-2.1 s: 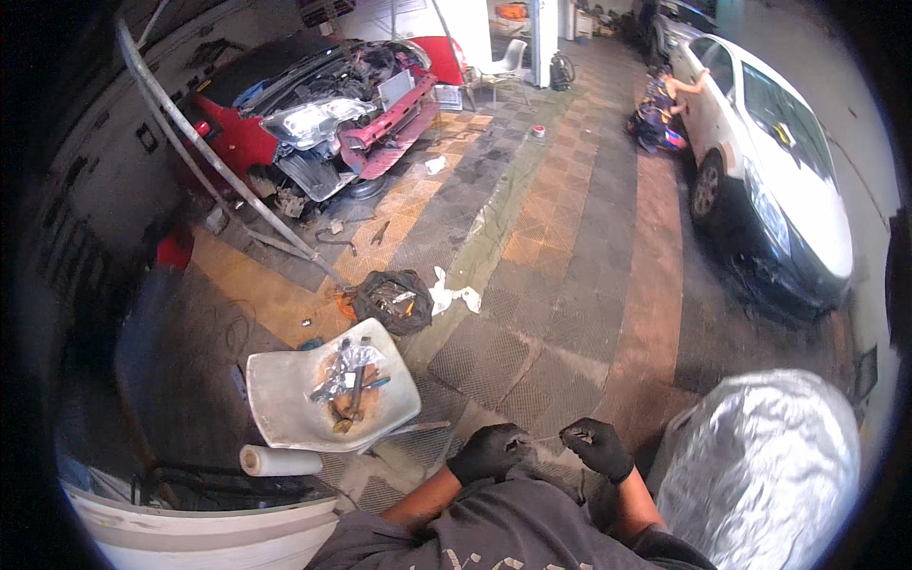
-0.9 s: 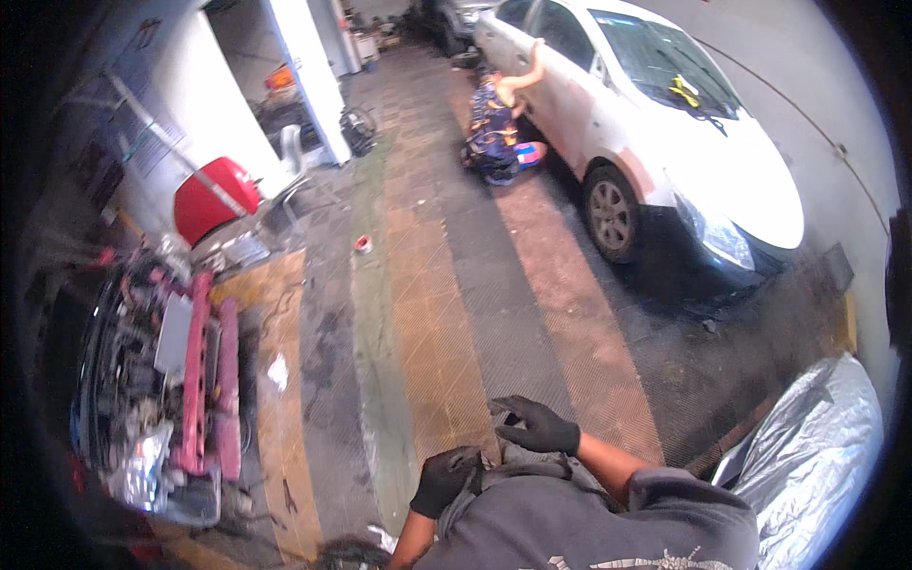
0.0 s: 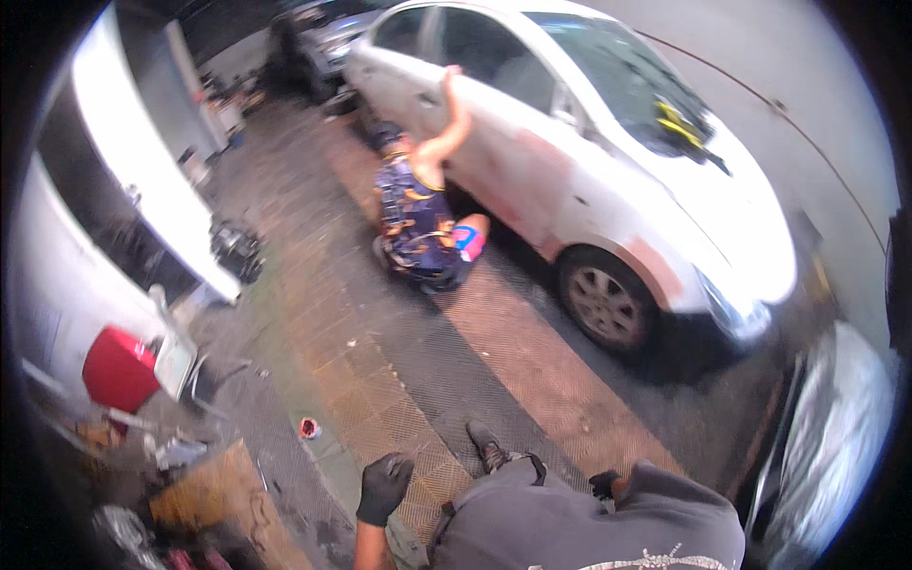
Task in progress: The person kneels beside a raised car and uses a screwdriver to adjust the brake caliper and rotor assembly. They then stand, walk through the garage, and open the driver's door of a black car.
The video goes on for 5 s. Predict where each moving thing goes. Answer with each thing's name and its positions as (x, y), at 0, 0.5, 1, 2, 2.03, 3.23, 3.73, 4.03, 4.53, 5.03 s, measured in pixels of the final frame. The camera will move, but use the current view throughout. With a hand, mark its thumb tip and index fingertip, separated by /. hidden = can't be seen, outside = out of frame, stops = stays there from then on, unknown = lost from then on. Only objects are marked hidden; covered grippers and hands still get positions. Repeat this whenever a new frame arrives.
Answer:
small metal wire clip: (405, 465) (335, 325) (297, 196) (260, 136) (259, 136) (261, 104) (259, 101) (258, 93) stops
left hand: (411, 465)/(408, 462) (336, 321)/(336, 324) (293, 198)/(293, 203) (257, 136)/(259, 137) (257, 135)/(259, 136) (260, 105)/(260, 105) (258, 100)/(259, 102) (257, 93)/(257, 94) (262, 90)/(262, 92) (261, 86)/(261, 88)
right hand: (586, 486)/(587, 486) (432, 268)/(432, 272) (407, 249)/(410, 252) (335, 164)/(337, 166) (335, 163)/(337, 166) (306, 122)/(308, 125) (289, 93)/(289, 94) (293, 101)/(294, 102) (294, 95)/(295, 96) (290, 86)/(290, 88)

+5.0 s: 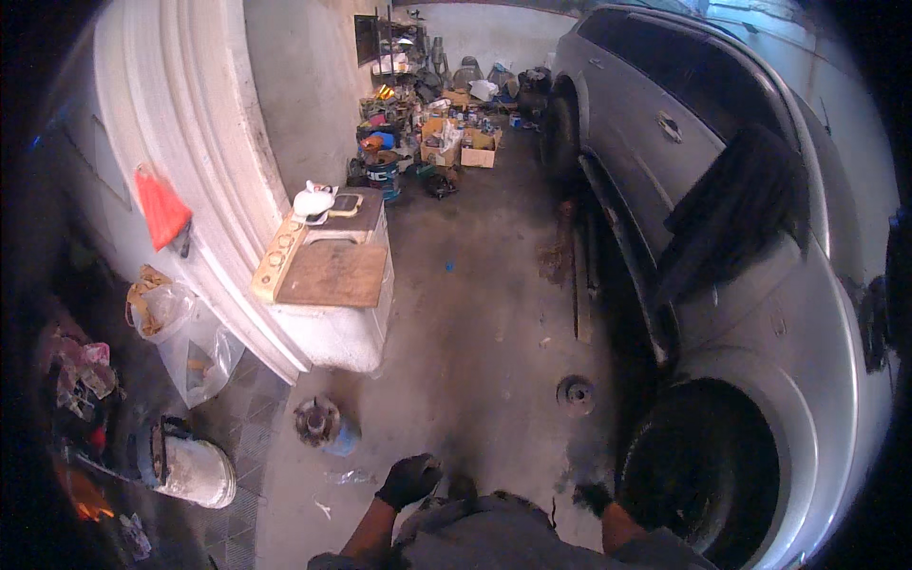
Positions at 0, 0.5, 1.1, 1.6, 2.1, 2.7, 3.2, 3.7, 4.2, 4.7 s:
small metal wire clip: (437, 466) (491, 293) hidden hidden (468, 168) (509, 233) (473, 353) (466, 549) outside hidden
left hand: (443, 471)/(439, 467) (492, 295)/(490, 295) (483, 197)/(480, 199) (497, 151)/(496, 152) (470, 165)/(468, 169) (514, 230)/(507, 235) (474, 348)/(473, 360) (464, 547)/(461, 550) outside unknown
right hand: (580, 488)/(575, 489) (569, 395)/(567, 399) (559, 246)/(553, 254) (562, 219)/(562, 225) (493, 162)/(487, 165) (491, 231)/(491, 241) (414, 342)/(413, 355) (417, 543)/(421, 551) outside unknown

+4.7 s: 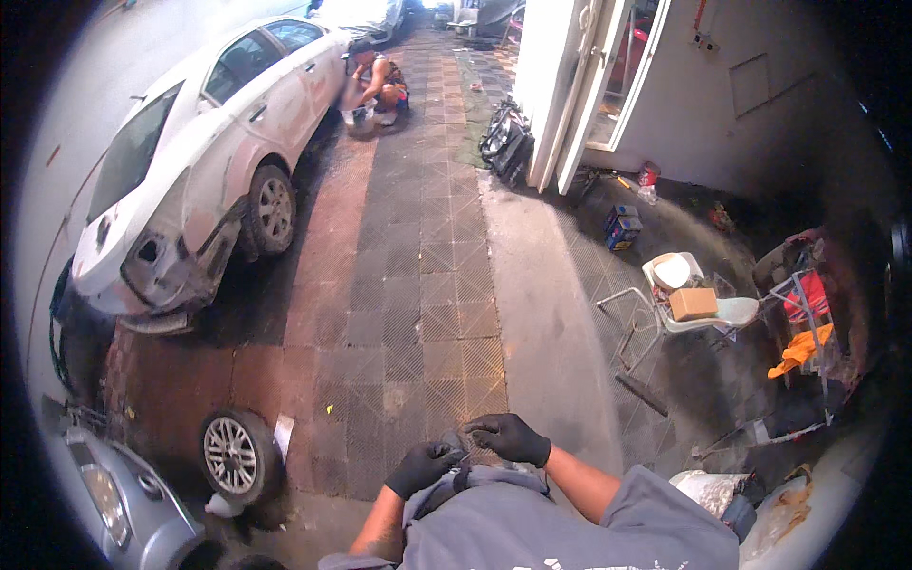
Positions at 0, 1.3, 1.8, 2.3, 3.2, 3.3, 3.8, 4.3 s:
small metal wire clip: (459, 447) (436, 88) (429, 69) (422, 43) (434, 32) (436, 28) (450, 19) (456, 17)
left hand: (461, 456)/(456, 461) (438, 86)/(436, 91) (432, 68)/(431, 72) (423, 42)/(421, 44) (434, 31)/(434, 33) (436, 28)/(436, 29) (449, 19)/(449, 20) (455, 17)/(455, 18)
right hand: (478, 437)/(471, 427) (475, 92)/(476, 93) (455, 55)/(456, 57) (477, 91)/(479, 95) (469, 47)/(472, 51) (469, 53)/(473, 56) (476, 55)/(478, 59) (485, 32)/(485, 32)

